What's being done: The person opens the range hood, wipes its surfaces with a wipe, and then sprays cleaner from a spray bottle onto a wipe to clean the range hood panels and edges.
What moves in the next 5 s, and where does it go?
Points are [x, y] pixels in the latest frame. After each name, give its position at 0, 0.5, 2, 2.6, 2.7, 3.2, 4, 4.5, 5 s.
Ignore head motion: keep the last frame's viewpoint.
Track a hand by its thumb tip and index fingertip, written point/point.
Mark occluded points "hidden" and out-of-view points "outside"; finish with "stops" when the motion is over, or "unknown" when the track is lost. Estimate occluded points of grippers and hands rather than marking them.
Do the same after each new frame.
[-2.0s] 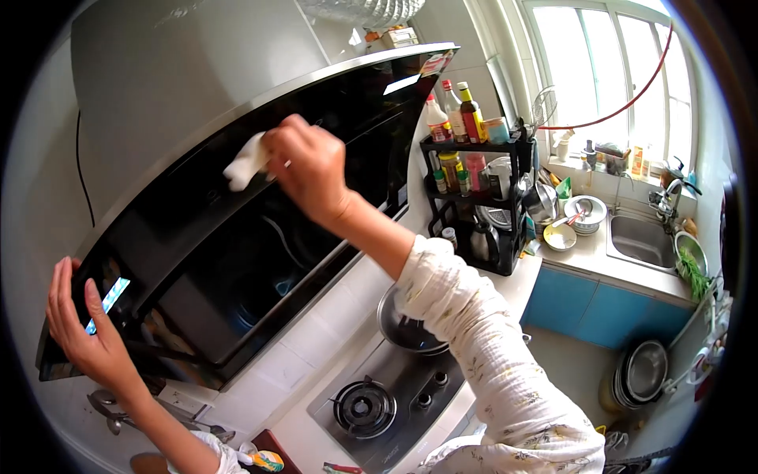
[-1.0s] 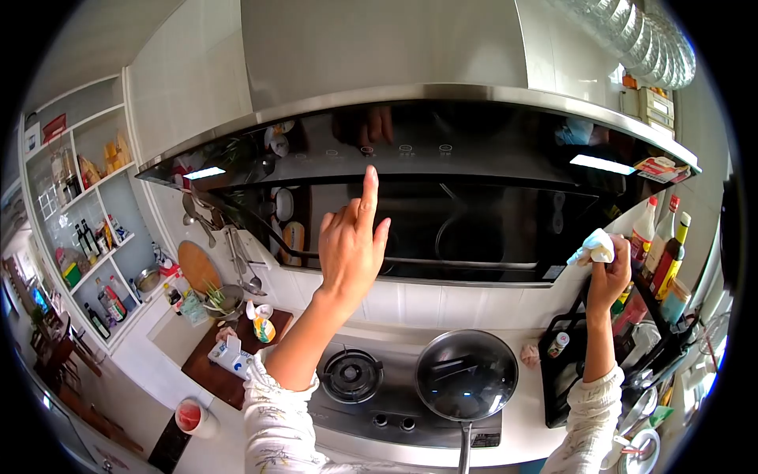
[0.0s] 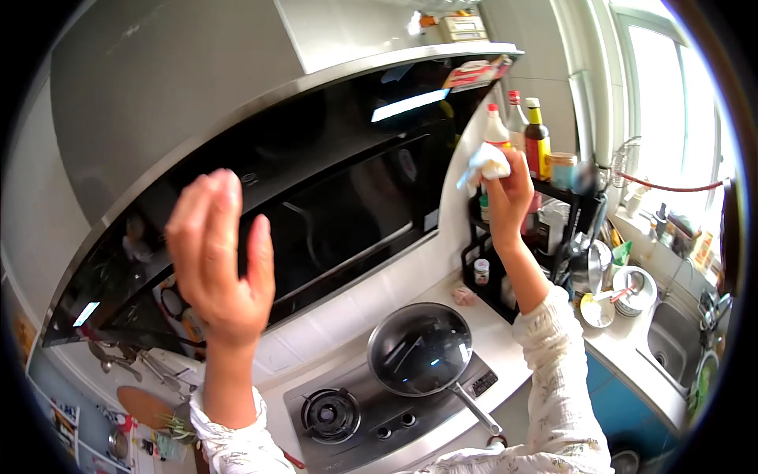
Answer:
white wipe: [487, 164] [469, 108] [481, 155] [501, 100] [498, 93] [481, 125] [443, 156] [481, 178] [468, 210]
left hand: [257, 212]/[232, 173] [284, 106]/[272, 76] [247, 182]/[173, 103] [220, 141]/[191, 120] [221, 142]/[191, 126] [223, 140]/[186, 130] [212, 152]/[177, 134] [196, 161]/[169, 142] [335, 81]/[310, 62]
right hand: [484, 165]/[491, 156] [479, 104]/[482, 93] [484, 154]/[487, 144] [501, 103]/[507, 92] [492, 94]/[498, 84] [480, 129]/[489, 120] [451, 162]/[457, 154] [486, 181]/[488, 181] [472, 211]/[472, 213]

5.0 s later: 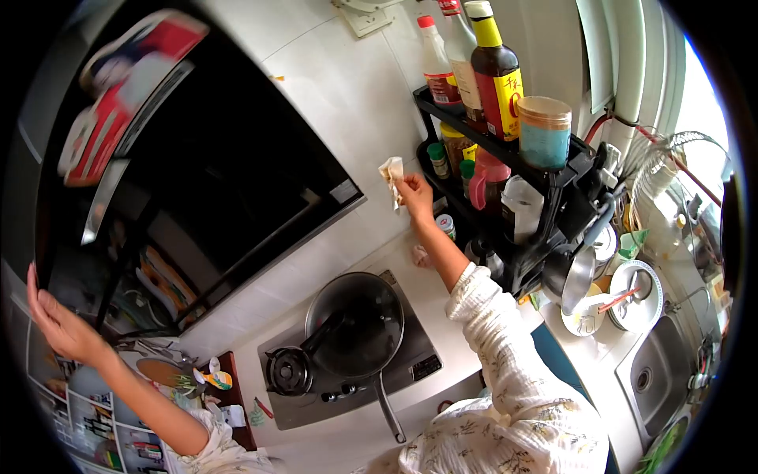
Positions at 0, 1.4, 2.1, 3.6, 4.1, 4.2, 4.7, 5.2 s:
white wipe: [392, 178] [328, 143] [302, 110] outside [233, 7] [234, 9] outside hidden
left hand: [40, 290]/[31, 266] [31, 293]/[28, 300] [34, 298]/[32, 285] [30, 280]/[34, 256] stops
right hand: [397, 181]/[399, 181] [329, 144]/[334, 149] [302, 107]/[306, 111] [236, 5]/[251, 9] [238, 15]/[256, 19] [236, 12]/[248, 17] outside outside

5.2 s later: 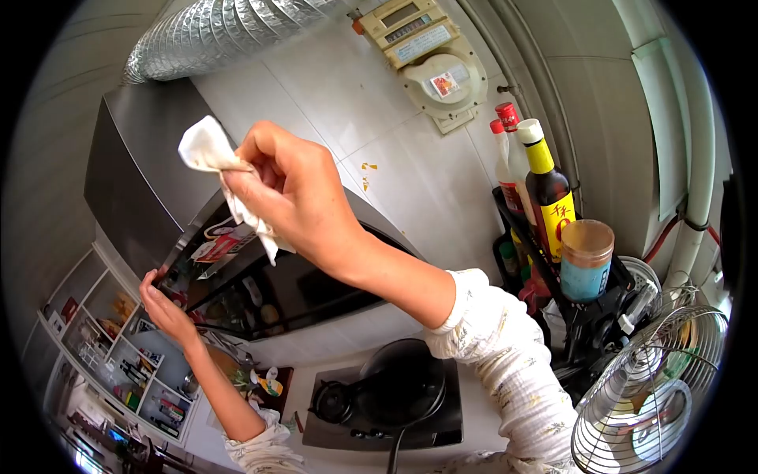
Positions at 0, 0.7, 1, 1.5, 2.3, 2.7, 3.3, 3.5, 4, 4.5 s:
white wipe: [223, 166] [325, 182] [398, 228] [434, 266] [391, 311] [364, 340] [281, 265] [321, 245] [302, 232] [369, 256]
left hand: [150, 286]/[155, 272] [150, 286]/[153, 271] [150, 285]/[153, 270] [150, 286]/[151, 271] [330, 349]/[311, 329] [369, 354]/[368, 350] [337, 370]/[335, 358] [343, 378]/[343, 370] [349, 380]/[350, 374] [352, 388]/[353, 383]
right hand: [233, 179]/[249, 173] [328, 191]/[342, 191] [398, 228]/[405, 231] [434, 266]/[439, 268] [393, 310]/[388, 305] [373, 358]/[370, 339] [303, 268]/[274, 273] [338, 246]/[320, 248] [317, 231]/[292, 236] [382, 258]/[374, 256]

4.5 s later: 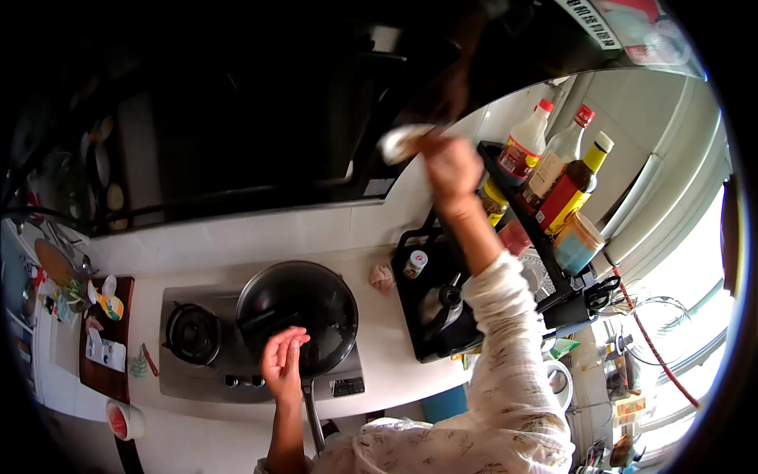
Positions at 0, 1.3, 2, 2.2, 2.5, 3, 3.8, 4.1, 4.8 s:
white wipe: [404, 142] [349, 195] [321, 193] [335, 188] [274, 190] [335, 182] [182, 203] [252, 192] [94, 223]
left hand: [295, 340]/[294, 331] [270, 383]/[268, 376] [244, 396]/[244, 390] [250, 397]/[250, 391] [256, 400]/[256, 395] [263, 405]/[262, 398] [215, 385]/[217, 380] [193, 383]/[195, 379] [143, 370]/[144, 365]
right hand: [421, 153]/[421, 146] [349, 203]/[350, 202] [337, 194]/[331, 193] [316, 214]/[325, 182] [268, 221]/[277, 188] [320, 212]/[334, 182] [177, 230]/[178, 207] [228, 214]/[241, 190] [101, 247]/[95, 220]

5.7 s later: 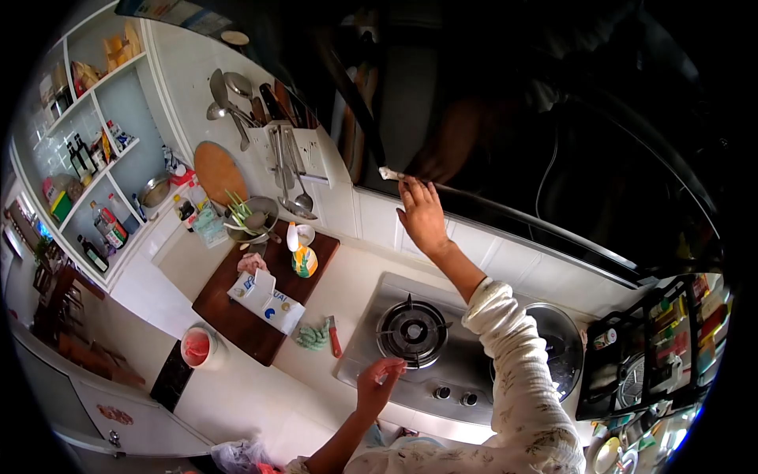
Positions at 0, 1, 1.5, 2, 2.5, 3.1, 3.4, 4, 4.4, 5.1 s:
white wipe: [391, 174] [378, 157] [383, 161] [377, 145] [381, 149] [365, 122] [360, 109] hidden hidden hidden
left hand: [399, 368]/[401, 362] [334, 325]/[340, 321] [321, 209]/[322, 190] [356, 135]/[356, 121] [358, 134]/[356, 129] [360, 133]/[358, 131] [355, 136]/[356, 114] [352, 140]/[353, 116] [338, 143]/[346, 121] [340, 137]/[345, 119]
right hand: [401, 209]/[404, 183] [343, 169]/[351, 166] [359, 184]/[384, 170] [343, 168]/[373, 148] [348, 171]/[377, 161] [338, 141]/[365, 128] [334, 135]/[362, 114] [340, 136]/[365, 130] [293, 106]/[337, 78] [307, 105]/[333, 74]

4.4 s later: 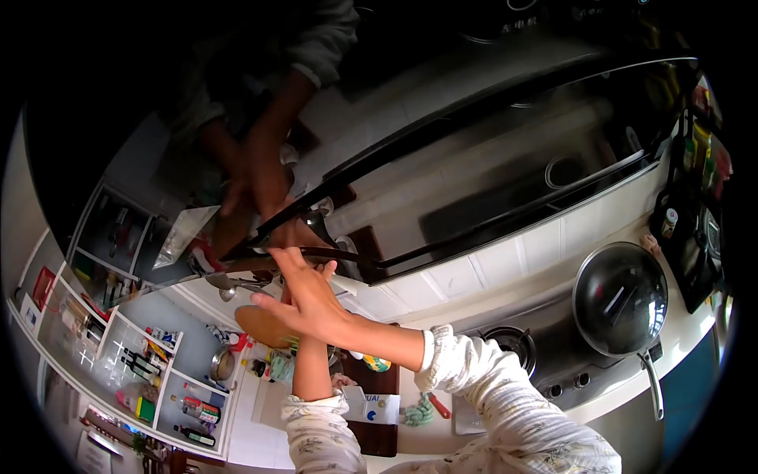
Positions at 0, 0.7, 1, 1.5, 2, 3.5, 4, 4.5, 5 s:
left hand: [322, 277]/[317, 253] [321, 270]/[316, 252] [330, 265]/[323, 250] [335, 261]/[323, 248] [337, 260]/[326, 248] [267, 265]/[264, 245] [200, 280]/[212, 219] stops
right hand: [259, 299]/[273, 252] [268, 289]/[268, 253] [298, 279]/[299, 250] [349, 280]/[361, 261] [347, 277]/[357, 258] [254, 295]/[253, 250] [276, 285]/[277, 252] [358, 281]/[366, 263] [314, 284]/[326, 250]

